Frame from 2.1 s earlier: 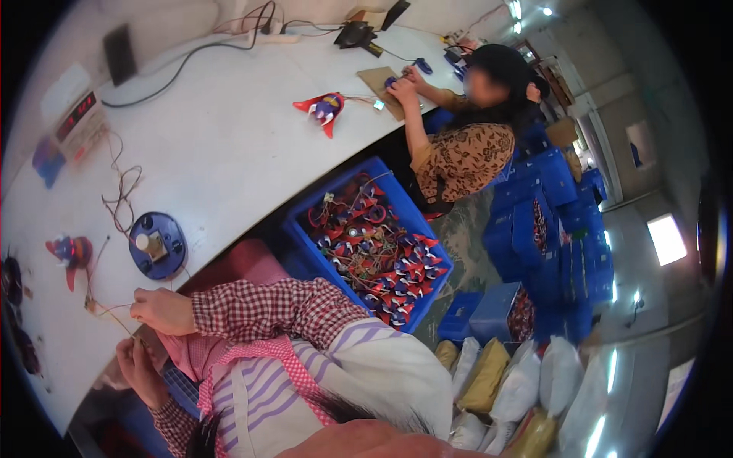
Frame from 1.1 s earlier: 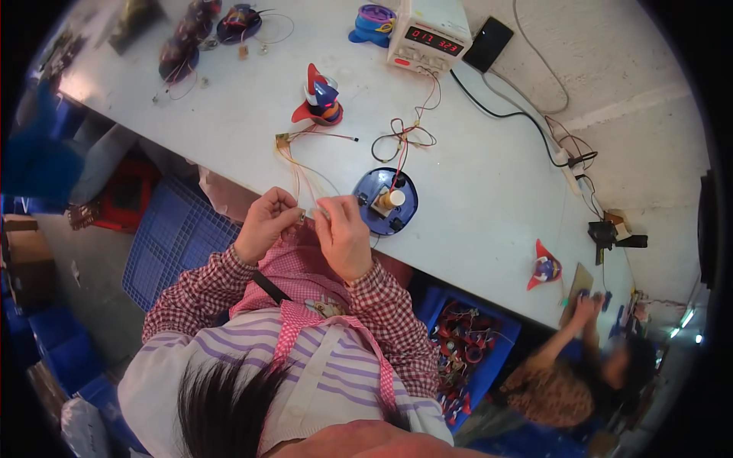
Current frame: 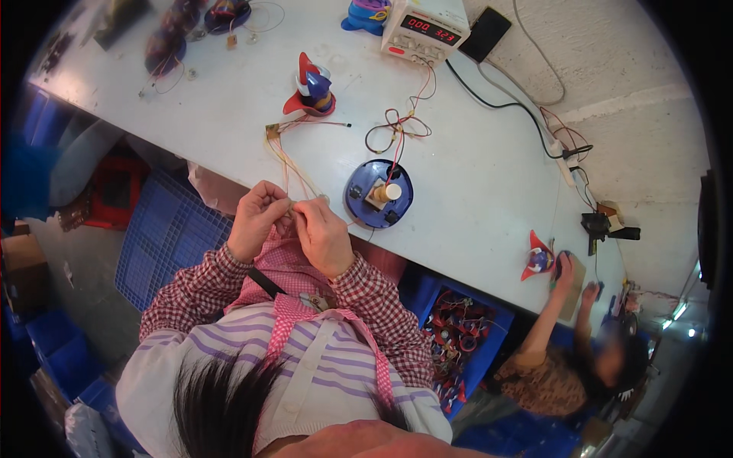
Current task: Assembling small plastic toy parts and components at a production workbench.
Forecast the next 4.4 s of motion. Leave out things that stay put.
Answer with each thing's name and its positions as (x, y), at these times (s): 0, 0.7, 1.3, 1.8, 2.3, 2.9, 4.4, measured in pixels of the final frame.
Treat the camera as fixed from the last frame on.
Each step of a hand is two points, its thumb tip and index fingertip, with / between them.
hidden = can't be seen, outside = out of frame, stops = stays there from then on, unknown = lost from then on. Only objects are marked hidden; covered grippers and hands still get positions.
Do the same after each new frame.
red-caped purple toy figure: (313, 89) (313, 89) (313, 89) (313, 89) (319, 72) (354, 136) (153, 50)
round blue toy base: (379, 194) (379, 194) (389, 178) (382, 189) (382, 189) (380, 191) hidden
wire harness with small circuit boards: (286, 163) (288, 173) (288, 173) (288, 173) (280, 128) (385, 174) hidden
wired test probe with white cap: (384, 194) (384, 194) (388, 206) (449, 183) stops
left hand: (288, 202)/(288, 199) (304, 200)/(300, 163) (378, 211)/(382, 147) (304, 127)/(281, 82) (331, 101)/(322, 52) (351, 158)/(366, 121) (156, 84)/(139, 67)
right hand: (298, 215)/(298, 209) (340, 236)/(363, 210) (380, 198)/(391, 189) (451, 175)/(472, 171) (278, 137)/(291, 120) (404, 185)/(409, 181) (338, 191)/(346, 182)

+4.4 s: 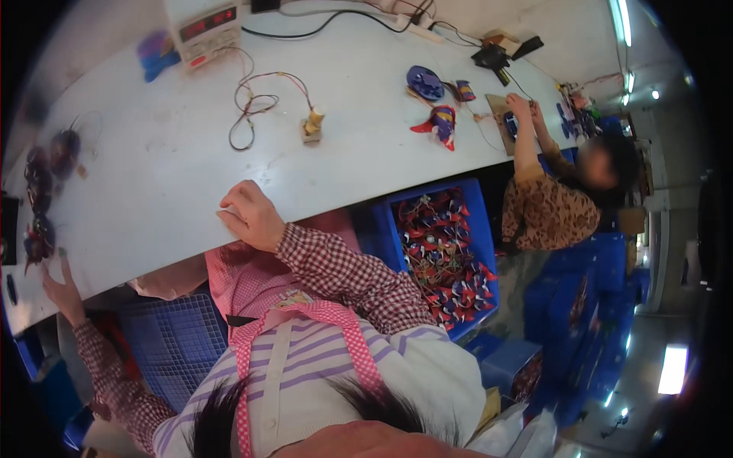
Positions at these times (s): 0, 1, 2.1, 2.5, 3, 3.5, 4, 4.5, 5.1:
red-caped purple toy figure: (40, 240) (39, 283) (51, 222) stops
red-caped purple toy figure: (439, 124) (439, 124) (439, 124) (439, 124) (439, 124) (386, 148) (362, 168) (298, 187) (104, 224)
round blue toy base: (425, 82) (425, 82) (425, 82) (425, 82) (425, 82) (425, 82) (399, 79) (398, 112) (317, 152)
wire harness with small circuit boards: hidden hidden hidden hidden (404, 116) (404, 116) (404, 116) (373, 169) (188, 252)
left hand: (62, 259)/(43, 261) (49, 297)/(29, 290) (44, 238)/(45, 209) (51, 240)/(32, 212) (269, 172)/(289, 137) (402, 163)/(395, 122) (373, 189)/(372, 148) (286, 183)/(294, 164) (110, 231)/(106, 208)
right hand: (228, 213)/(228, 202) (452, 146)/(460, 140) (440, 187)/(443, 184) (432, 192)/(435, 188) (444, 117)/(458, 112) (399, 156)/(399, 130) (393, 68)/(408, 66) (395, 94)/(404, 92) (316, 153)/(315, 138)

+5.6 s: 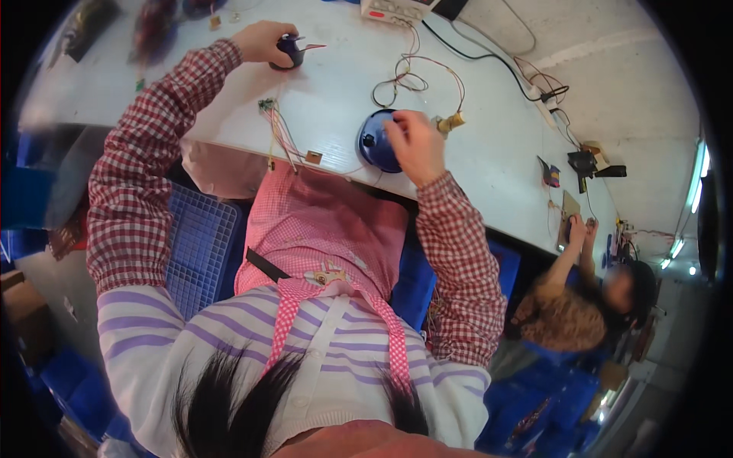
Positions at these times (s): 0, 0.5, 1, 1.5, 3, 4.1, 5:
wired test probe with white cap: (449, 124) (448, 121) (407, 133) (397, 145) (413, 128) stops
round blue toy base: (385, 141) (388, 141) (389, 145) (386, 143) (406, 130) stops
left hand: (281, 65)/(293, 40) (334, 99)/(333, 80) (367, 129)/(366, 115) (366, 130)/(364, 117) (256, 166)/(252, 157) (259, 112)/(267, 106) (256, 106)/(259, 101)
right hand: (389, 125)/(398, 118) (442, 118)/(458, 113) (398, 138)/(411, 126) (390, 148)/(399, 134) (323, 151)/(321, 146) stops

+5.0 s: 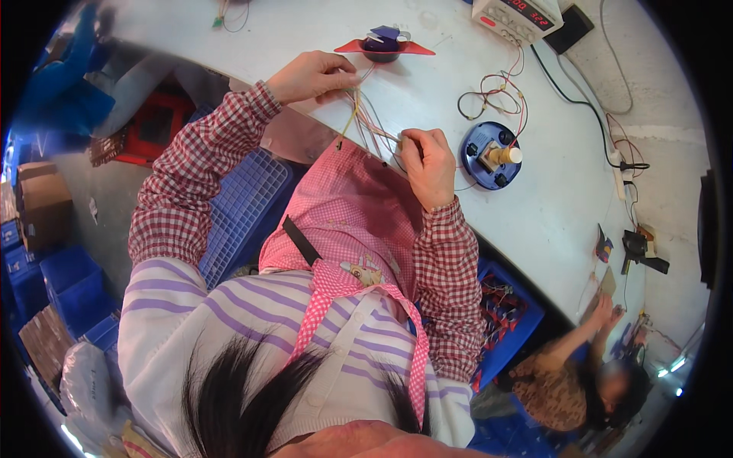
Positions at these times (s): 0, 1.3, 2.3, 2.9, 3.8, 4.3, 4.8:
wire harness with small circuit boards: (366, 119) (378, 129) (392, 134) (395, 132) (395, 130) (386, 127) (387, 126)
left hand: (346, 77)/(350, 73) (407, 18)/(387, 37) (357, 108)/(374, 100) (366, 101)/(381, 96) (368, 101)/(378, 96) (341, 161)/(345, 142) (344, 168)/(348, 164)
right hand: (406, 143)/(406, 137) (428, 146)/(424, 144) (448, 139)/(433, 131) (445, 152)/(434, 146) stops

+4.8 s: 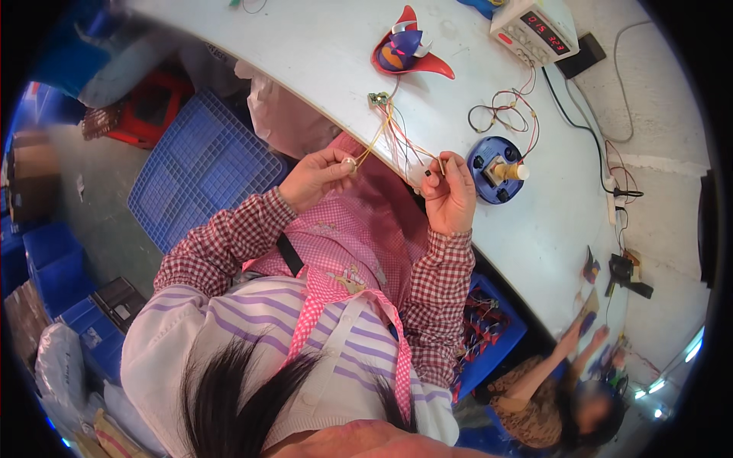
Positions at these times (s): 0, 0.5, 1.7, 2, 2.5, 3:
wire harness with small circuit boards: (393, 129) (389, 129) (375, 128) (374, 128) (372, 125) (389, 131)
left hand: (346, 167)/(349, 163) (361, 171)/(364, 170) (385, 168)/(387, 171) (383, 170)/(385, 172) (368, 167)/(373, 171) (352, 167)/(368, 137)

